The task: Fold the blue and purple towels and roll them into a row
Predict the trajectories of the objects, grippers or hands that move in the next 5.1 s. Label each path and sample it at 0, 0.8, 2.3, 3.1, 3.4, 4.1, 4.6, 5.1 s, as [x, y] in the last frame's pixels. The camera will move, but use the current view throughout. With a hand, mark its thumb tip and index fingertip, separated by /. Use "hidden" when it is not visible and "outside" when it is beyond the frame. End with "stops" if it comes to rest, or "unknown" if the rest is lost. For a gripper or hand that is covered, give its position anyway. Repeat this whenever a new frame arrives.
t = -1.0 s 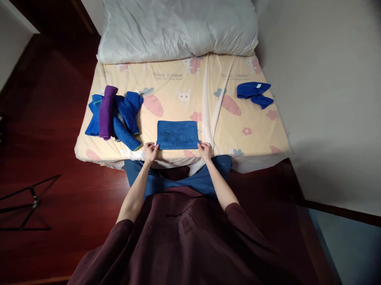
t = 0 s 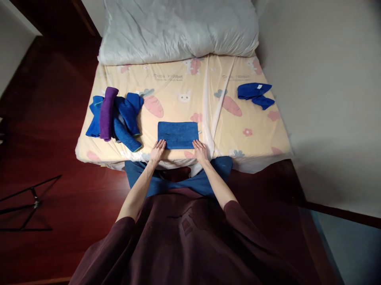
muted blue towel: [178, 135] [178, 142] [177, 142] [179, 149] [178, 146] stops
left hand: [162, 149]/[166, 142] [158, 154]/[160, 149] [167, 156]/[170, 145] [157, 160]/[162, 152] [158, 151]/[157, 148] [158, 146]/[156, 145] [177, 152]/[177, 142] [167, 152]/[167, 140]
right hand: [197, 148]/[191, 142] [199, 153]/[197, 148] [192, 153]/[187, 145] [199, 155]/[194, 148] [196, 148]/[198, 145] [196, 142]/[201, 143] [178, 152]/[177, 143] [193, 150]/[194, 143]

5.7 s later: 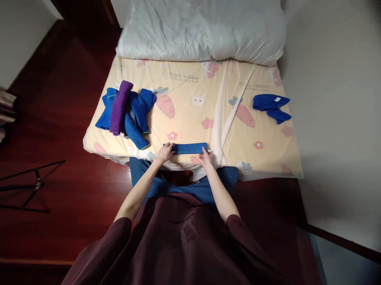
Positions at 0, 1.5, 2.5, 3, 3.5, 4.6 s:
muted blue towel: [188, 148] [155, 116] [149, 108] stops
royal blue towel with white tag: [271, 105] [271, 105] [271, 105] [271, 105] [270, 103] [208, 185]
left hand: [173, 152]/[176, 146] [154, 128]/[153, 126] [180, 162]/[183, 163] [192, 148]/[191, 149] [191, 149]/[194, 150] [212, 178]/[213, 166]
right hand: [203, 145]/[204, 150] [145, 107]/[144, 99] [217, 162]/[215, 162] [257, 129]/[261, 126] [263, 97]/[266, 93] [220, 172]/[217, 164]

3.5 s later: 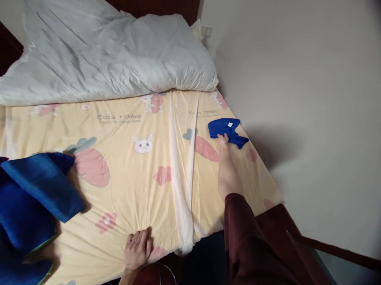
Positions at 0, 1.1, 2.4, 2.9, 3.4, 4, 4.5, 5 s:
royal blue towel with white tag: [226, 131] hidden outside hidden hidden outside outside [173, 220]

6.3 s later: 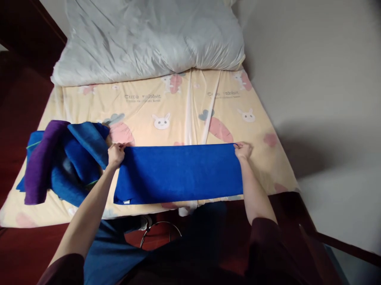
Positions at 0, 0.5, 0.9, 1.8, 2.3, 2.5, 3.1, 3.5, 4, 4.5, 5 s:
left hand: [123, 147]/[124, 146] [174, 161]/[174, 151] [136, 150]/[130, 142] [171, 181]/[171, 168] [134, 186]/[128, 172] [131, 186]/[125, 174] [126, 220]/[120, 204] [124, 222]/[119, 207] [135, 202]/[139, 196] [179, 154]/[180, 149] [184, 151]/[183, 152]
right hand: [235, 143]/[234, 143] [182, 159]/[182, 150] [231, 150]/[236, 144] [171, 175]/[174, 163] [231, 176]/[235, 166] [237, 179]/[239, 168] [212, 209]/[208, 197] [186, 210]/[184, 206] [184, 199]/[182, 199] [184, 200]/[181, 197] [184, 198]/[180, 193]

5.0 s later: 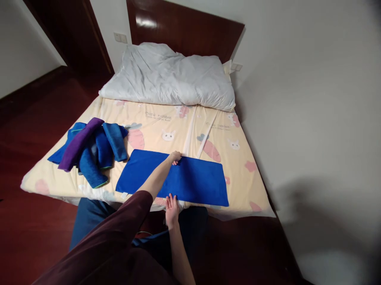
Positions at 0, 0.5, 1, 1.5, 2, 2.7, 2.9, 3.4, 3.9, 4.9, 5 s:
royal blue towel with white tag: [175, 177] [177, 176] [177, 177] [181, 176] [176, 154] [143, 171] [145, 170] [147, 130] [150, 171] stops
left hand: [182, 159]/[181, 160] [183, 154]/[180, 158] [181, 155]/[179, 160] [185, 144]/[183, 150] [147, 108]/[146, 117] [88, 133]/[90, 130] [99, 133]/[95, 130] [97, 108]/[97, 98] [125, 185]/[123, 185] [129, 173]/[128, 172] [134, 165]/[132, 165]
right hand: [175, 196]/[172, 193] [176, 197]/[173, 196] [175, 195]/[172, 195] [187, 200]/[181, 200] [235, 160]/[225, 172] [195, 163]/[207, 176] [190, 158]/[201, 165] [187, 130]/[190, 139] [164, 193]/[168, 201] [169, 179]/[173, 187] [170, 171]/[174, 178]

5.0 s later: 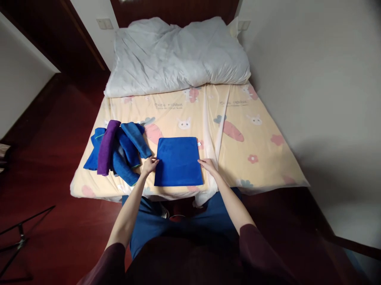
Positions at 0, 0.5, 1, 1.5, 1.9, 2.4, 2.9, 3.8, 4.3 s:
left hand: [160, 160]/[157, 160] [161, 137]/[161, 139] [162, 137]/[160, 135] [170, 143]/[166, 137] [173, 147]/[170, 139] [172, 155]/[170, 147] [177, 167]/[176, 158] [162, 179]/[160, 169] [158, 206]/[160, 197]
right hand: [196, 159]/[201, 166] [195, 139]/[195, 143] [197, 138]/[197, 138] [185, 144]/[188, 137] [183, 146]/[185, 138] [188, 153]/[190, 145] [177, 166]/[178, 158] [192, 176]/[194, 167] [208, 200]/[206, 195]

